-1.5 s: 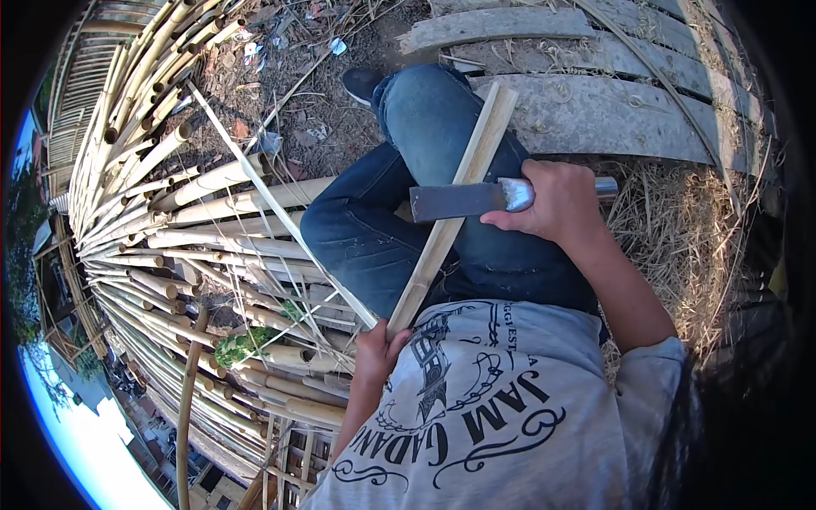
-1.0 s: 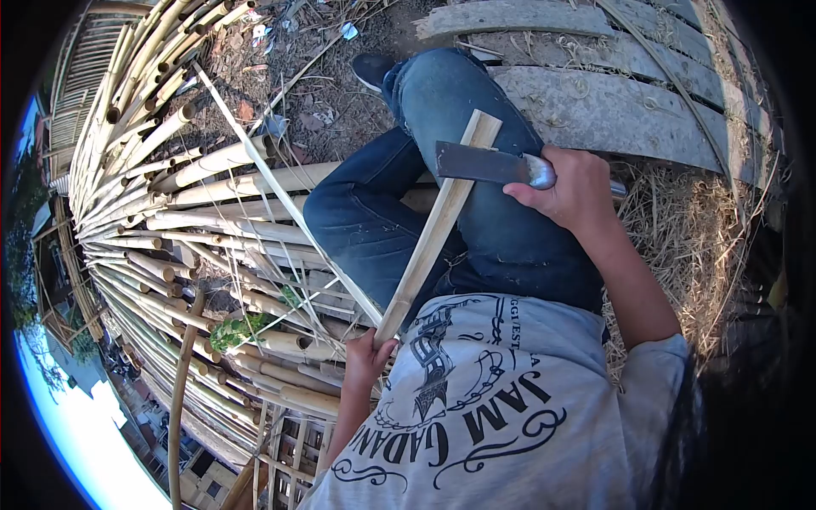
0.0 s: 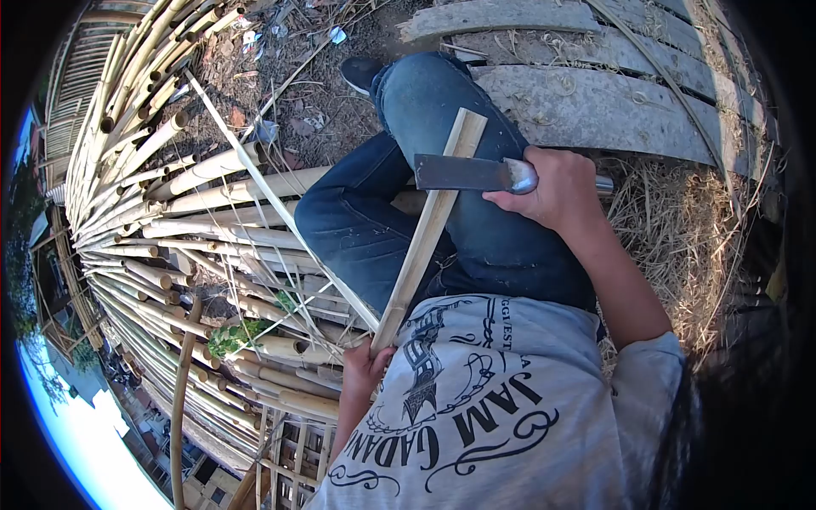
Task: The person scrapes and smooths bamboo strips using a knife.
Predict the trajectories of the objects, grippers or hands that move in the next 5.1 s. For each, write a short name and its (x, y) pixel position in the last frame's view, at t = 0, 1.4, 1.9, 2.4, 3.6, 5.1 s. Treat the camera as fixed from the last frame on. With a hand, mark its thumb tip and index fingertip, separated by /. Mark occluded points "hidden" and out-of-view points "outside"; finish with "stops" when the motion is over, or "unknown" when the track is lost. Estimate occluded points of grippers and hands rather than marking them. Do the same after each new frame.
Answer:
flat bamboo strip: (425, 240) (450, 203) (451, 211) (506, 189) (460, 172) (462, 163)
broad-bladed knife with metal handle: (506, 176) (515, 160) (555, 119) (564, 115) (491, 127) (494, 124)
left hand: (396, 347)/(380, 347) (413, 323)/(398, 323) (412, 326)/(394, 328) (445, 304)/(425, 296) unknown
right hand: (486, 200)/(535, 173) (499, 171)/(546, 159) (532, 134)/(577, 132) (536, 135)/(543, 137) (477, 151)/(492, 144) (489, 147)/(492, 135)

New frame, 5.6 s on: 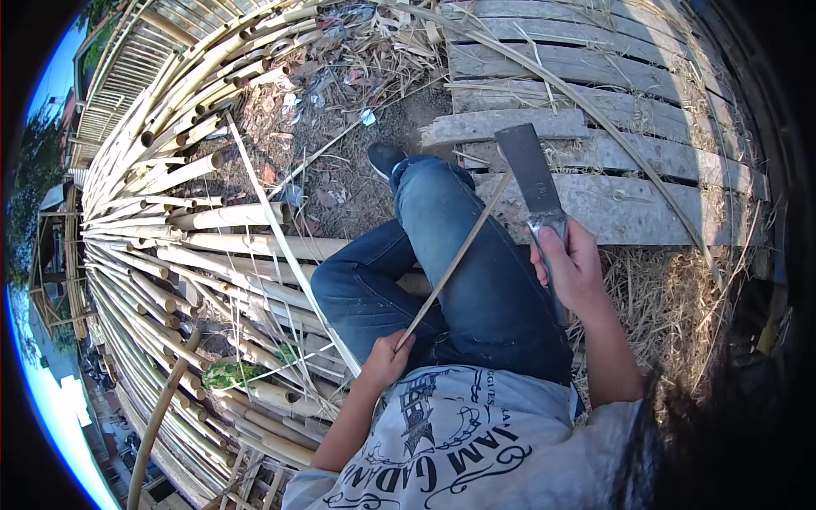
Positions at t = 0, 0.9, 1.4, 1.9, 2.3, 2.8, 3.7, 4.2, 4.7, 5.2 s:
flat bamboo strip: (450, 269) (449, 281) (463, 271) (466, 273) (466, 274) (470, 271) (481, 249) (483, 253) (493, 244) (496, 223)
broad-bladed knife with metal handle: (544, 210) (524, 227) (541, 213) (546, 215) (552, 211) (568, 195) (541, 235) (541, 226) (569, 201) (516, 252)
left hand: (412, 337)/(408, 346) (411, 336)/(409, 342) (413, 341)/(411, 342) (412, 342)/(410, 341) (408, 347)/(407, 342) (423, 339)/(418, 327) (439, 328)/(434, 323) (447, 325)/(437, 310) (448, 317)/(437, 303) (445, 318)/(433, 303)
right hand: (541, 227)/(533, 239) (510, 242)/(529, 233) (521, 238)/(534, 226) (531, 243)/(535, 233) (544, 236)/(550, 230) (554, 224)/(564, 227) (537, 251)/(544, 251) (540, 236)/(549, 230) (552, 235)/(560, 237) (529, 259)/(531, 246)

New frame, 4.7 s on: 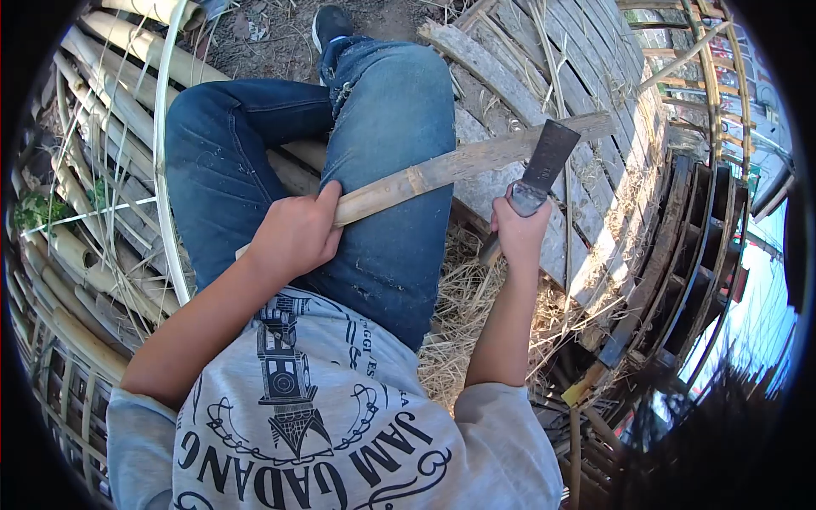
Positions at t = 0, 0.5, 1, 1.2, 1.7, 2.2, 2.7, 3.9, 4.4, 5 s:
flat bamboo strip: (437, 172) (446, 154) (436, 144) (440, 141) (423, 147) (419, 167) (416, 167) (414, 169) (417, 173) (423, 175)
broad-bladed knife with metal handle: (533, 186) (459, 195) (463, 187) (456, 184) (477, 181) (450, 217) (484, 211) (449, 216) (471, 215) (511, 200)
left hand: (333, 224)/(330, 200) (330, 224)/(325, 197) (328, 223)/(320, 207) (344, 222)/(329, 208) (340, 234)/(317, 257) (318, 231)/(308, 230) (313, 229)/(307, 228) (311, 234)/(304, 226) (317, 235)/(304, 225) (319, 236)/(304, 226)
right hand: (494, 202)/(501, 209) (468, 211)/(474, 199) (476, 194)/(482, 183) (463, 199)/(468, 187) (477, 202)/(482, 186) (470, 236)/(477, 222) (489, 235)/(497, 225) (458, 240)/(468, 226) (484, 239)/(489, 229) (505, 215)/(503, 211)

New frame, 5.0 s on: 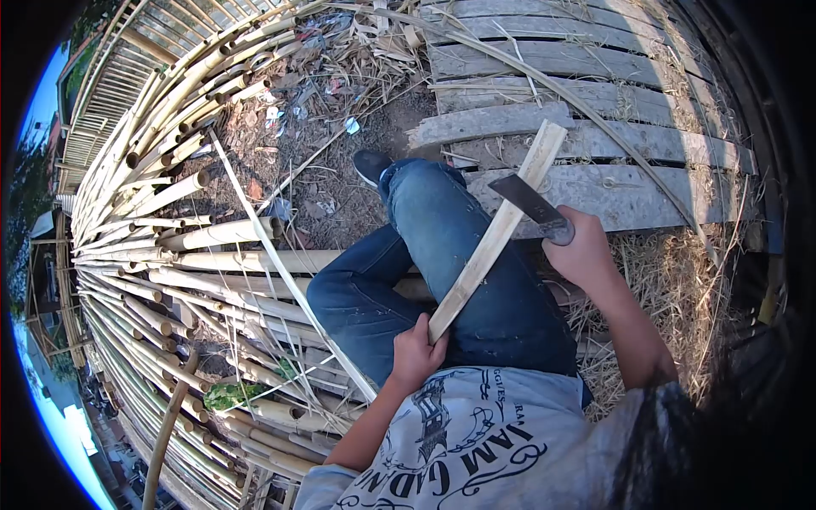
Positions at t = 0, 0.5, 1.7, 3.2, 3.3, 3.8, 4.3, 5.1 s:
flat bamboo strip: (492, 242) (491, 243) (487, 243) (481, 243) (484, 242) (483, 240) (481, 243) (464, 242)
broad-bladed knife with metal handle: (548, 221) (525, 271) (553, 201) (560, 189) (573, 174) (565, 183) (550, 201) (514, 237)
left hand: (446, 330)/(432, 330) (446, 331)/(430, 331) (452, 337)/(436, 340) (448, 336)/(430, 348) stops
right hand: (550, 238)/(551, 233) (539, 267)/(543, 257) (554, 225)/(553, 213) (566, 213)/(571, 206) (567, 212)/(573, 206) (562, 217)/(563, 209) (555, 217)/(554, 210) (529, 235)/(530, 222)

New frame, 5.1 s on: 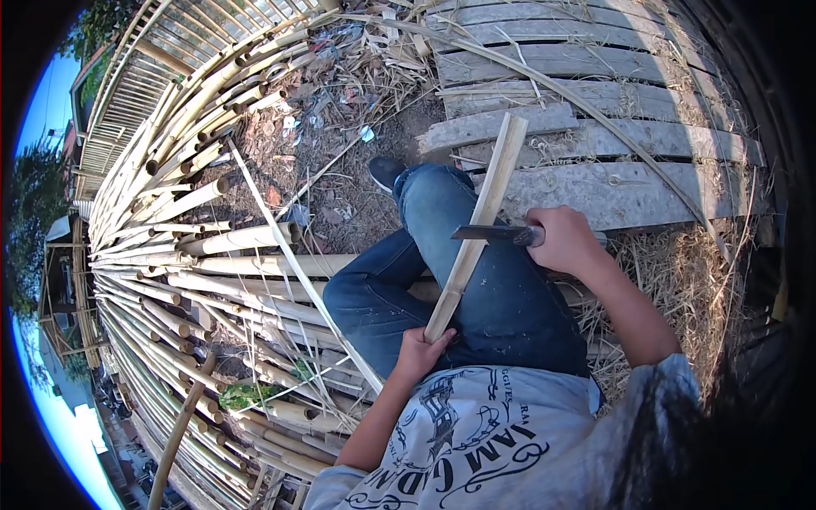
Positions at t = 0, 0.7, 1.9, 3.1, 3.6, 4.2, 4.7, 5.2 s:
flat bamboo strip: (473, 242) (470, 237) (475, 240) (477, 239) (469, 247) (459, 262) (451, 266) (463, 246)
broad-bladed knife with metal handle: (519, 235) (532, 183) (540, 181) (533, 195) (504, 242) (510, 234) (535, 214) (503, 259)
left hand: (454, 330)/(444, 344) (454, 333)/(446, 344) (454, 331)/(445, 345) (452, 333)/(444, 344) (452, 335)/(445, 344) (441, 332)/(435, 353) (421, 325)/(414, 336) (419, 326)/(414, 333)
right hand: (533, 232)/(535, 220) (541, 210)/(545, 199) (554, 207)/(557, 199) (541, 223)/(539, 212) (525, 247)/(521, 238) (527, 243)/(525, 233) (529, 231)/(530, 217) (519, 262)/(525, 252)

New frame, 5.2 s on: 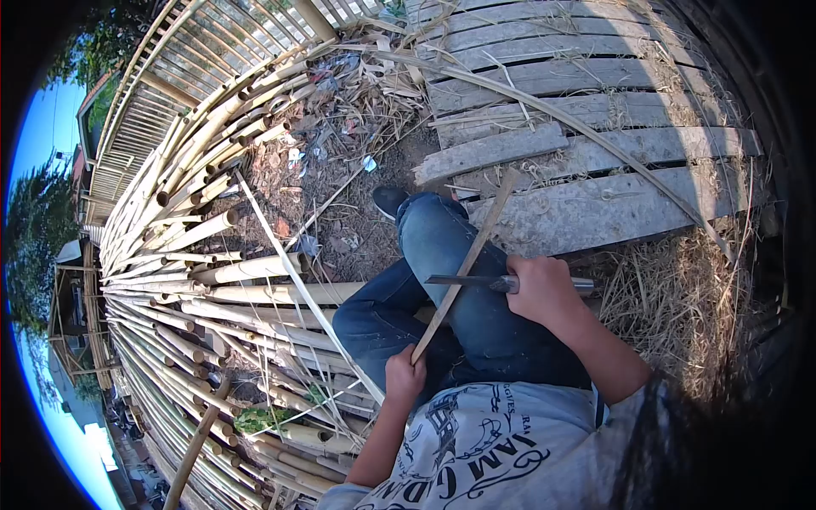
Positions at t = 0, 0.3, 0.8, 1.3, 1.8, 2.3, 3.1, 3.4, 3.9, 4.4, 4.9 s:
flat bamboo strip: (463, 272) (459, 278) (458, 280) (481, 265) (471, 255) (454, 301) (431, 345) (426, 348) (349, 347) (485, 256) (467, 251)
broad-bladed knife with metal handle: (497, 283) (521, 213) (490, 277) (489, 289) (493, 271) (497, 263) (483, 278) (479, 285) (500, 255) (487, 279) (479, 266)
left hand: (423, 350)/(418, 356) (423, 352)/(419, 357) (426, 354)/(422, 364) (449, 359)/(443, 368) (438, 342)/(433, 351) (409, 393)/(406, 400) (390, 429)/(390, 429) (388, 427)/(388, 429) (352, 432)/(356, 441) (438, 335)/(445, 361) (440, 334)/(444, 361)
right hand: (513, 285)/(519, 275) (521, 229)/(526, 221) (507, 280)/(505, 270) (512, 302)/(501, 275) (511, 277)/(511, 268) (509, 275)/(513, 269) (501, 280)/(505, 270) (500, 283)/(506, 273) (509, 266)/(509, 250) (479, 294)/(504, 268) (466, 286)/(504, 266)

